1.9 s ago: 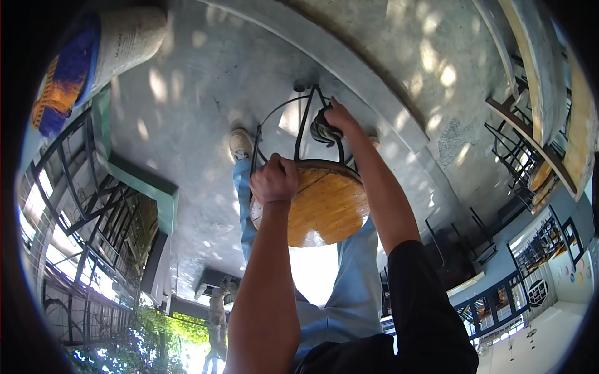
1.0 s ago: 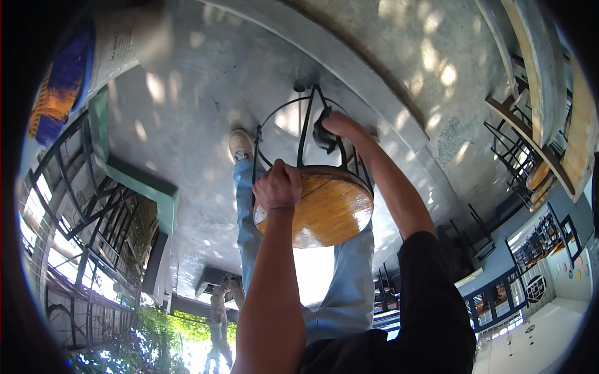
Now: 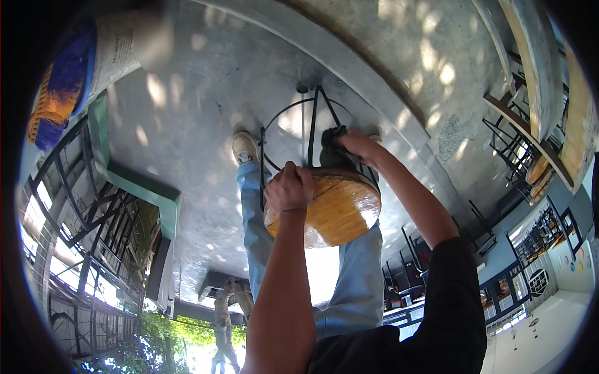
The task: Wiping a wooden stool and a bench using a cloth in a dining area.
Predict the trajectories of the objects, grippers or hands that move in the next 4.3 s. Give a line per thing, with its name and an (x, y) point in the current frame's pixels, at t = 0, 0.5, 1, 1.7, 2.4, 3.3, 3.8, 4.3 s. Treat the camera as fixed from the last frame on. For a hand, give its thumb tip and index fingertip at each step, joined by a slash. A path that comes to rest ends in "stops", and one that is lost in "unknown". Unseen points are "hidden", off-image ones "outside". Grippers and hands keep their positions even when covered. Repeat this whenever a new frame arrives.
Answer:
round wooden stool with black metal legs: (325, 192) (330, 189) (327, 189) (334, 188) (332, 182) (332, 184) (332, 186) (329, 193)
olive green and gray cloth: (333, 148) (335, 141) (335, 142) (344, 140) (357, 124) (338, 103) (351, 90) (328, 142)
right hand: (335, 140)/(335, 142) (341, 144)/(338, 138) (343, 139)/(341, 135) (352, 143)/(351, 127) (361, 110)/(358, 103) (328, 95)/(330, 95) (332, 105)/(334, 106) (350, 160)/(348, 148)

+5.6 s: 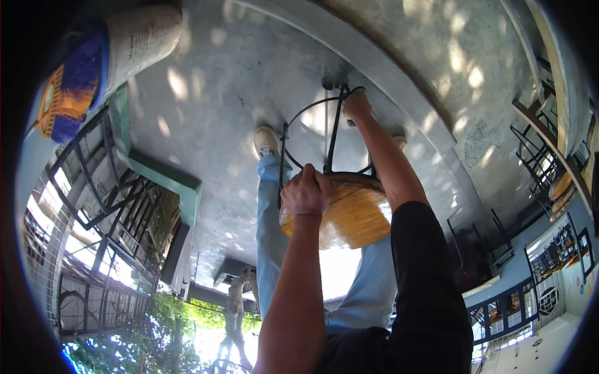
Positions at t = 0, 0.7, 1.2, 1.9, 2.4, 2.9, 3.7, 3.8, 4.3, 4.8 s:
round wooden stool with black metal legs: (340, 194) (341, 202) (333, 195) (331, 194) (335, 202) (330, 200) (334, 199) (326, 201) (325, 202) (339, 197)
olive green and gray cloth: (354, 97) (388, 156) (384, 160) (394, 193) (414, 170) (342, 145) (359, 156) (349, 142) (357, 156) (362, 138)
left hand: (314, 172)/(312, 178) (314, 171)/(311, 175) (284, 214)/(274, 207) (287, 193)/(274, 180) (289, 156)/(286, 155) (283, 162)/(283, 167) (289, 172)/(290, 174) (288, 172)/(289, 174) (283, 173)/(285, 175) (296, 168)/(296, 171)
right hand: (344, 111)/(346, 107) (387, 174)/(396, 162) (394, 166)/(386, 161) (391, 196)/(383, 186) (414, 183)/(412, 177) (344, 140)/(367, 135) (348, 161)/(351, 154) (347, 139)/(346, 139) (349, 165)/(362, 161) (354, 141)/(364, 131)

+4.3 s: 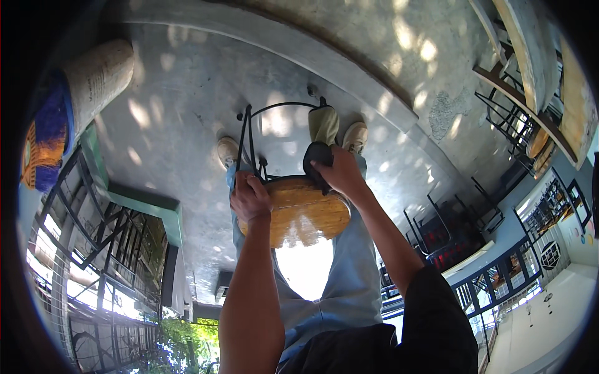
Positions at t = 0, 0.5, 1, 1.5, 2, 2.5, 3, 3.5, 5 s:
round wooden stool with black metal legs: (295, 196) (308, 190) (306, 192) (293, 197) (300, 195) (303, 192) (311, 191) (316, 189) (293, 196)
olive green and gray cloth: (321, 147) (327, 129) (324, 132) (312, 160) (324, 125) (321, 133) (332, 111) (336, 114) (306, 138)
left hand: (251, 175)/(253, 177) (261, 169)/(263, 171) (263, 168)/(265, 170) (250, 173)/(253, 176) (257, 168)/(259, 172) (254, 168)/(257, 172) (256, 170)/(259, 173) (255, 175)/(261, 176) (253, 174)/(256, 179)
right hand: (314, 157)/(327, 151) (318, 133)/(329, 121) (325, 117)/(326, 121) (306, 155)/(312, 161) (321, 122)/(328, 122) (318, 125)/(324, 123) (323, 112)/(328, 113) (326, 109)/(331, 110) (315, 125)/(319, 131)

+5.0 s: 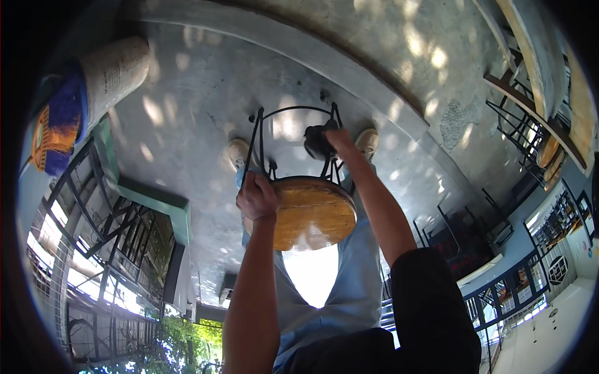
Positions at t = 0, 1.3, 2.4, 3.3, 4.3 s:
olive green and gray cloth: (318, 140) (270, 111) (337, 88) (282, 97) (291, 96)
left hand: (262, 173)/(265, 178) (279, 177)/(276, 192) (286, 167)/(282, 186) (284, 170)/(282, 187) (270, 178)/(270, 195)
right hand: (328, 128)/(331, 134) (283, 118)/(281, 114) (327, 103)/(329, 103) (294, 110)/(295, 110) (301, 111)/(302, 111)

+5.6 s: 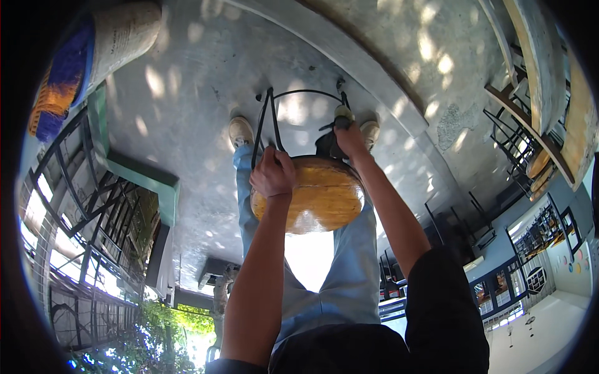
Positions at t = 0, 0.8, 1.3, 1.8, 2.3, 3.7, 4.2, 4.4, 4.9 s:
round wooden stool with black metal legs: (309, 180) (326, 178) (323, 175) (324, 166) (332, 166) (333, 164) (331, 163) (330, 165) (333, 161)
olive green and gray cloth: (334, 137) (348, 125) (381, 147) (386, 162) (387, 133) (335, 91) (351, 125) (347, 125) (332, 102)
left hand: (289, 146)/(289, 155) (262, 167)/(254, 161) (283, 180)/(274, 175) (295, 145)/(284, 144) (267, 141)/(270, 148) (283, 148)/(285, 158) (276, 152)/(278, 161) stops
right hand: (348, 123)/(352, 122) (331, 131)/(333, 128) (374, 150)/(372, 146) (382, 166)/(379, 160) (378, 145)/(384, 132) (333, 81)/(340, 81) (355, 119)/(351, 126) (349, 128)/(344, 130) (329, 87)/(334, 87)

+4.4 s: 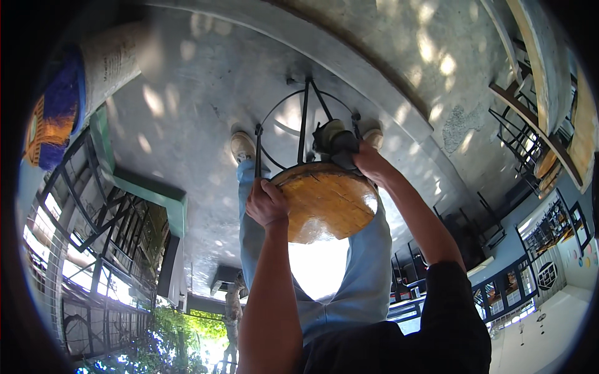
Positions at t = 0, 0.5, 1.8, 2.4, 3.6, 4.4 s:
round wooden stool with black metal legs: (320, 187) (322, 187) (319, 184) (322, 213) stops
olive green and gray cloth: (336, 143) (322, 116) (323, 132) (320, 262) (333, 314) (317, 190)
left hand: (264, 179)/(268, 187) (268, 181)/(272, 187) (262, 174)/(266, 182) (288, 258)/(289, 213) (292, 318)/(284, 327) (302, 201)/(301, 179)
right hand: (337, 147)/(333, 148) (317, 102)/(323, 101) (332, 140)/(325, 131) (332, 274)/(343, 248) (370, 304)/(372, 314) (310, 194)/(352, 180)

